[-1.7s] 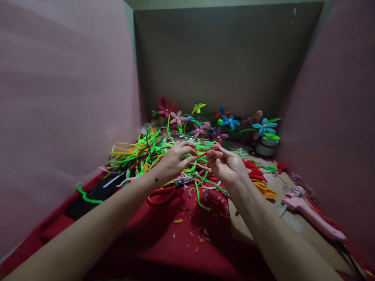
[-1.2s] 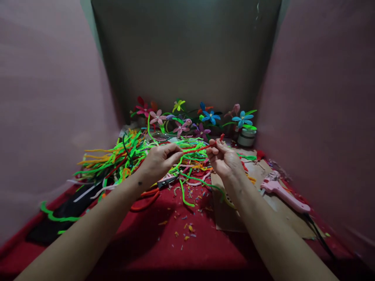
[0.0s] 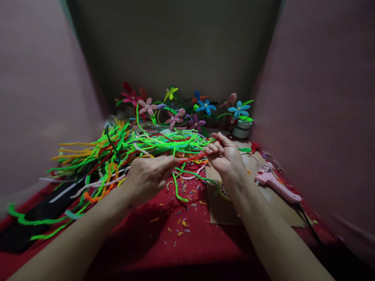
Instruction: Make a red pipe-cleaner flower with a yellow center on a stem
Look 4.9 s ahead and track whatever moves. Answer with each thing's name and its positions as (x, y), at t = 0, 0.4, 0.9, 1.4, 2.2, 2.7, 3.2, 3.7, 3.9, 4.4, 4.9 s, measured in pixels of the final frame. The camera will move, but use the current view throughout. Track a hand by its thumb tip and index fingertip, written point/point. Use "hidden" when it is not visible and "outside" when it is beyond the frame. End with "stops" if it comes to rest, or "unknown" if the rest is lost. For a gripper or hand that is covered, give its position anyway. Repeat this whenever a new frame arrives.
red pipe cleaner: (190, 158) (190, 160) (213, 226) (195, 228) (192, 220) (194, 215) (193, 216) (191, 216) (194, 216) (184, 201) (197, 168)
scissors with red and yellow handles: (151, 181) (151, 181) (150, 182) (148, 181) (160, 176) (170, 172) (169, 173) (160, 163) (158, 168) (150, 174) (150, 174)
left hand: (175, 168)/(178, 166) (178, 170)/(180, 170) (146, 180)/(146, 186) (143, 186)/(142, 184) unknown
right hand: (217, 134)/(218, 136) (218, 134)/(213, 132) (204, 145)/(202, 144) (188, 163)/(184, 165) (190, 162)/(187, 164) (193, 158)/(189, 162) (190, 162)/(188, 168) (188, 160)/(188, 163) (191, 156)/(187, 157) (193, 149)/(192, 148) (209, 143)/(210, 142)

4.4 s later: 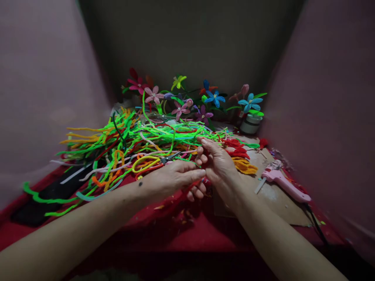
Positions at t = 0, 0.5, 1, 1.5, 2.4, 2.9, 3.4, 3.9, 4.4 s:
red pipe cleaner: (190, 191) (204, 160) (207, 157) (191, 159) (199, 134) (194, 133) (195, 131) (193, 131) (199, 129)
scissors with red and yellow handles: (157, 162) (157, 162) (157, 162) (157, 162) (157, 162) (152, 156) (177, 158) (181, 162) (183, 165)
left hand: (207, 173)/(207, 183) (205, 165)/(197, 174) (185, 157)/(185, 157) (183, 161)/(185, 164) (152, 148)/(152, 148) (145, 161)/(150, 155) (164, 162)/(178, 154) (170, 165)/(181, 155) (175, 170)/(183, 161)
right hand: (201, 140)/(200, 139) (218, 135)/(219, 134) (233, 126)/(218, 130) (189, 162)/(187, 174) (213, 144)/(209, 145) (210, 150)/(206, 150) (209, 151)/(206, 151) (204, 154)/(200, 155) (199, 156)/(196, 162)

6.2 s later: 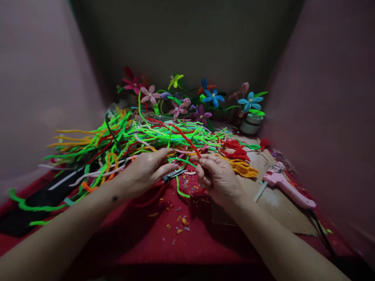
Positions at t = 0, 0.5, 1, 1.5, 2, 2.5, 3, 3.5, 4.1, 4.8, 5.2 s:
red pipe cleaner: (182, 134) (177, 138) (162, 162) (157, 154) (166, 160) (178, 171) (182, 169) (186, 165) (184, 164) (185, 167) (188, 173)
left hand: (178, 166)/(179, 159) (189, 152)/(188, 163) (157, 133)/(159, 132) (149, 128)/(149, 128) (156, 132)/(157, 133) (168, 141)/(171, 143) (176, 145)/(180, 150) (188, 170)/(184, 175) (181, 165)/(179, 169) (186, 166)/(185, 170) (179, 164)/(175, 170)
right hand: (199, 160)/(193, 159) (186, 173)/(178, 182) (173, 187)/(172, 196) (179, 188)/(175, 196) (179, 191)/(168, 200) (182, 181)/(171, 180) (185, 178)/(180, 179) (187, 173)/(189, 179) (189, 174)/(190, 181) (188, 176)/(185, 184) (188, 174)/(187, 178)

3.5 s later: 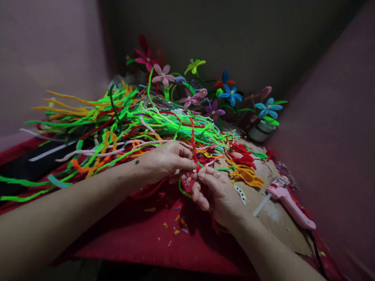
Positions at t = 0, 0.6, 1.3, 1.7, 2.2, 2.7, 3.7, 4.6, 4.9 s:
red pipe cleaner: (196, 162) (193, 161) (195, 165) (198, 172) (205, 167) (206, 164) (203, 168) stops
scissors with red and yellow handles: (161, 186) (161, 186) (161, 186) (161, 186) (163, 171) (171, 167) hidden (173, 165) (173, 166)
left hand: (198, 168)/(193, 174) (190, 162)/(187, 165) (197, 164)/(195, 168) (189, 160)/(182, 165) (152, 173)/(163, 168) (162, 164)/(176, 159) unknown
right hand: (196, 172)/(198, 179) (198, 173)/(198, 181) (197, 175)/(193, 183) (198, 173)/(196, 178) (206, 169)/(204, 168) (207, 167)/(207, 167) (205, 173)/(204, 172) (205, 174)/(208, 169) (206, 169)/(209, 167)

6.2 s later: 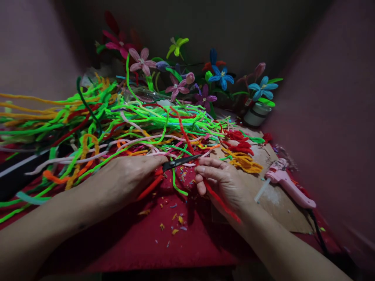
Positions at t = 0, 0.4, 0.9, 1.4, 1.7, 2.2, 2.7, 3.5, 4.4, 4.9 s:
red pipe cleaner: (197, 164) (183, 178) (192, 210) (208, 207) (205, 209) (194, 222) (199, 228) (203, 220) (208, 213) (209, 211)
scissors with red and yellow handles: (163, 168) (146, 143) (158, 153) (156, 145) (150, 143) (151, 150) (161, 158) (160, 154) (169, 170) (171, 169)
left hand: (152, 172)/(170, 162) (170, 154)/(162, 157) (178, 166)/(176, 160) (171, 159)/(169, 145) (171, 158)/(168, 146) (170, 161)/(158, 169) (181, 174)/(169, 177) (170, 168)/(169, 162) (159, 176)/(173, 160) (160, 178)/(172, 160)
right hand: (196, 168)/(198, 163) (186, 185)/(184, 177) (177, 182)/(173, 189) (191, 167)/(185, 170) (187, 171)/(183, 176) (172, 194)/(173, 198) (174, 182)/(175, 188) (186, 173)/(187, 172) (196, 168)/(196, 161) (194, 167)/(197, 168)

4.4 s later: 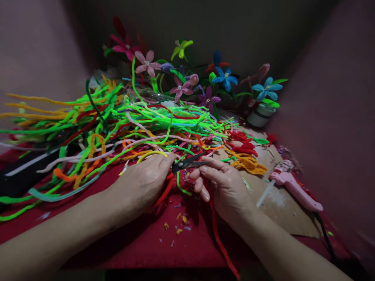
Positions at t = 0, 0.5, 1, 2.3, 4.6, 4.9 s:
red pipe cleaner: (213, 212) (214, 211) (214, 210) (227, 209) (225, 203) (177, 191)
scissors with red and yellow handles: (173, 169) (175, 169) (164, 159) hidden hidden (190, 149)
left hand: (164, 176)/(177, 160) (164, 177)/(176, 159) (159, 163)/(166, 154) (204, 145)/(200, 147) unknown
right hand: (200, 168)/(200, 161) (199, 167)/(202, 168) (211, 152)/(214, 157) (203, 160)/(203, 167) (211, 151)/(212, 154) (216, 142)/(221, 146)

